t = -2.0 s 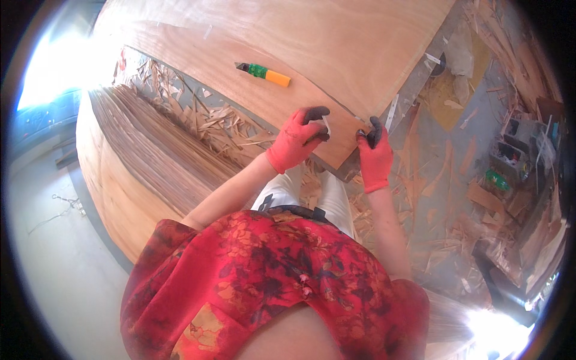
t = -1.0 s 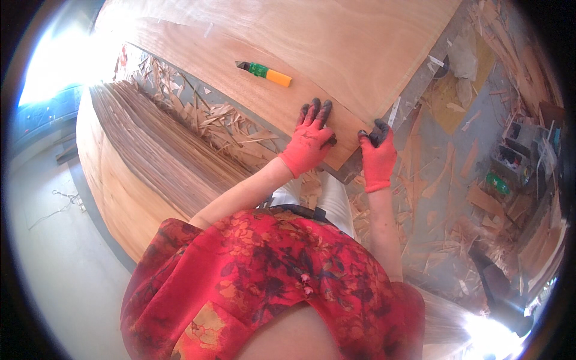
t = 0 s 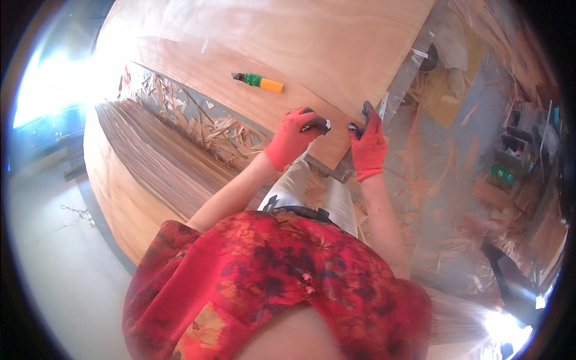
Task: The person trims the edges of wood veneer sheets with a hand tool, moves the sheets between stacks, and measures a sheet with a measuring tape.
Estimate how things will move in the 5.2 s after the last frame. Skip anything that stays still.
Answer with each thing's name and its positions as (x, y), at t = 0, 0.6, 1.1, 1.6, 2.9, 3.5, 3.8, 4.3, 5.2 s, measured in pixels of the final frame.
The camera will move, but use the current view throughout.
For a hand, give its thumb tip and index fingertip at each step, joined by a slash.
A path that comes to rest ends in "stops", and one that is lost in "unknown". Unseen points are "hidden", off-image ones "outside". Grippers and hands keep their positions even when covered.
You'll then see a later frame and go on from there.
long white tape strip: (326, 125) (341, 132) (347, 126) (348, 126) (283, 97) (261, 112) (260, 134) (232, 184) (209, 131)
left hand: (318, 131)/(323, 124) (343, 127)/(347, 96) (341, 134)/(340, 114) (345, 134)/(351, 120) (279, 107)/(272, 83) (259, 123)/(249, 96) (259, 147)/(241, 112) (211, 178)/(206, 154) (218, 137)/(219, 133)
right hand: (352, 127)/(368, 106) (352, 128)/(376, 103) (352, 129)/(377, 104) (358, 137)/(381, 107) (304, 84)/(298, 71) (316, 99)/(312, 78) (297, 124)/(303, 97) (322, 144)/(314, 120) (208, 125)/(192, 95)

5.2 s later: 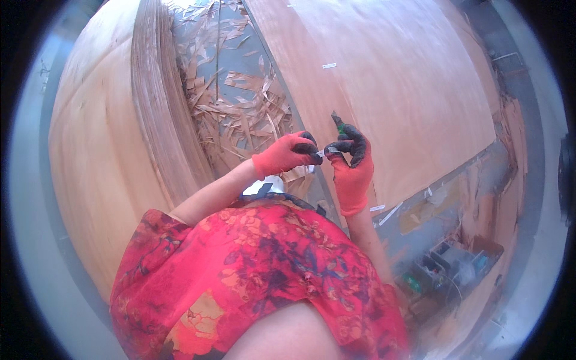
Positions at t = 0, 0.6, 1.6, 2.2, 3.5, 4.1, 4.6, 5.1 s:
long white tape strip: (320, 154) (314, 126) (319, 134) (328, 158) (344, 180) (319, 190) (344, 202) (341, 201)
left hand: (316, 161)/(316, 158) (306, 135)/(307, 136) (347, 126)/(344, 133) (343, 139)/(341, 142) (346, 184)/(345, 187) (356, 185)/(351, 186) (369, 189)/(367, 190) (366, 190)/(363, 193)
right hand: (329, 153)/(347, 126) (384, 126)/(400, 114) (350, 138)/(349, 128) (367, 188)/(385, 173) (363, 190)/(360, 176) (387, 213)/(398, 204) (366, 198)/(383, 187) (365, 199)/(373, 187)

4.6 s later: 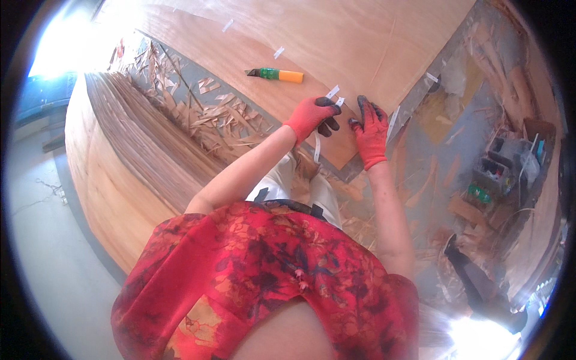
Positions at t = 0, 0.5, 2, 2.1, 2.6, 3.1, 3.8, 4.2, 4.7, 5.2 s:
long white tape strip: (319, 139) (322, 140) (267, 76) (259, 74) (255, 57) (214, 45) (207, 41) (203, 35) (158, 35) (166, 15)
left hand: (338, 110)/(340, 112) (342, 113)/(343, 118) (263, 81)/(271, 78) (256, 79)/(263, 79) (255, 61)/(259, 66) (211, 49)/(214, 51) (210, 28)/(213, 32) (200, 41)/(199, 44) (158, 25)/(161, 27) (171, 3)/(174, 5)
right hand: (352, 122)/(362, 99) (352, 123)/(349, 105) (276, 63)/(277, 46) (271, 53)/(272, 40) (270, 41)/(266, 27) (271, 74)/(264, 58) (216, 31)/(206, 23) (223, 31)/(216, 22) (200, 15)/(195, 3) (174, 5)/outside

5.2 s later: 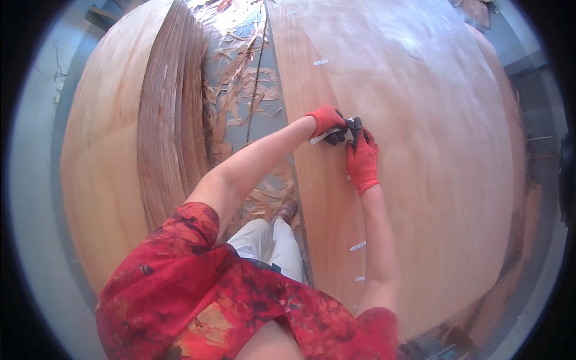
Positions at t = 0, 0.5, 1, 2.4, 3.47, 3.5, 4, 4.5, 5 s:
long white tape strip: (329, 132) (327, 132) (305, 43) (251, 14) (271, 10) (271, 10) (270, 14) (264, 18) (299, 33)
left hand: (348, 124)/(345, 125) (323, 133)/(322, 138) (305, 44)/(306, 49) (249, 14)/(251, 17) (268, 5)/(271, 12) (268, 5)/(272, 11) (270, 12)/(271, 18) (263, 17)/(263, 21) (298, 28)/(296, 36)
right hand: (351, 143)/(360, 122) (336, 147)/(337, 130) (332, 74)/(335, 61) (278, 15)/(273, 8) (281, 18)/(274, 10) (282, 19)/(274, 11) (280, 17)/(273, 11) (296, 13)/outside (305, 49)/(303, 36)

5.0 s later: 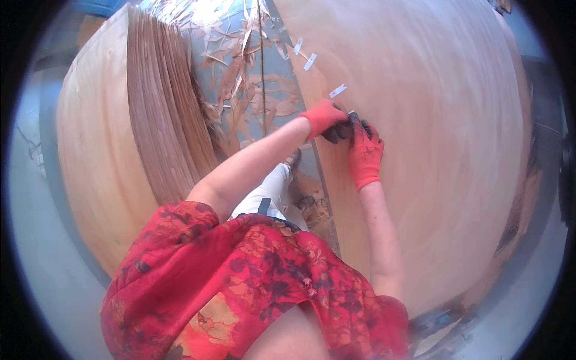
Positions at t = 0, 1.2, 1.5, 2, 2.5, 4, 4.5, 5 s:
green and yellow utility knife: hidden (364, 319) (368, 319) (374, 214) (306, 72) (336, 325) (356, 333) (362, 338)
large pale veneer sheet: (432, 117) (432, 117) (432, 117) (432, 117) (432, 117) (432, 117) (430, 269) (426, 288)
tapered reddish veneer strip: (351, 211) (351, 211) (351, 211) (351, 211) (351, 211) (351, 211) (362, 280) (360, 294)
left hand: (349, 112)/(346, 122) (265, 146)/(263, 141) (254, 154)/(253, 150) (258, 88)/(254, 87) (291, 42)/(292, 50) (339, 205)/(352, 194) (385, 292)/(399, 296) (364, 327)/(375, 330)
right hand: (355, 138)/(354, 118) (361, 320)/(369, 319) (366, 319)/(368, 322) (363, 216)/(383, 200) (303, 80)/(310, 62) (340, 321)/(341, 320) (358, 330)/(358, 331) (361, 337)/(363, 334)

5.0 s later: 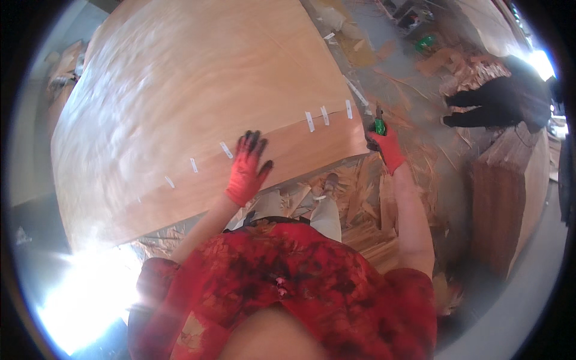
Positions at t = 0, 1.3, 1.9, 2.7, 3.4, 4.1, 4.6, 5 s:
green and yellow utility knife: (380, 125) (359, 106) (368, 109) (423, 117) (403, 109) (218, 183) (112, 210) (106, 243)
large pale veneer sheet: (189, 81) (208, 96) (213, 107) (218, 104) stops
tapered reddish veneer strip: (220, 180) (218, 178) (214, 188) (227, 183) (222, 165) stops
thin veneer offcut: hidden hidden (341, 127) (348, 126) (323, 186) hidden hidden hidden
left hand: (269, 163)/(265, 139) (335, 118)/(346, 102) (334, 118)/(340, 103) (342, 131)/(347, 115) (393, 211)/(397, 204) (222, 250)/(223, 248) (193, 290)/(199, 289) (168, 302)/(171, 300)
right hand: (369, 130)/(370, 125) (349, 114)/(356, 108) (374, 113)/(362, 105) (422, 122)/(419, 107) (398, 116)/(397, 106) (216, 194)/(215, 184) (115, 217)/(113, 209) (107, 247)/(107, 244)

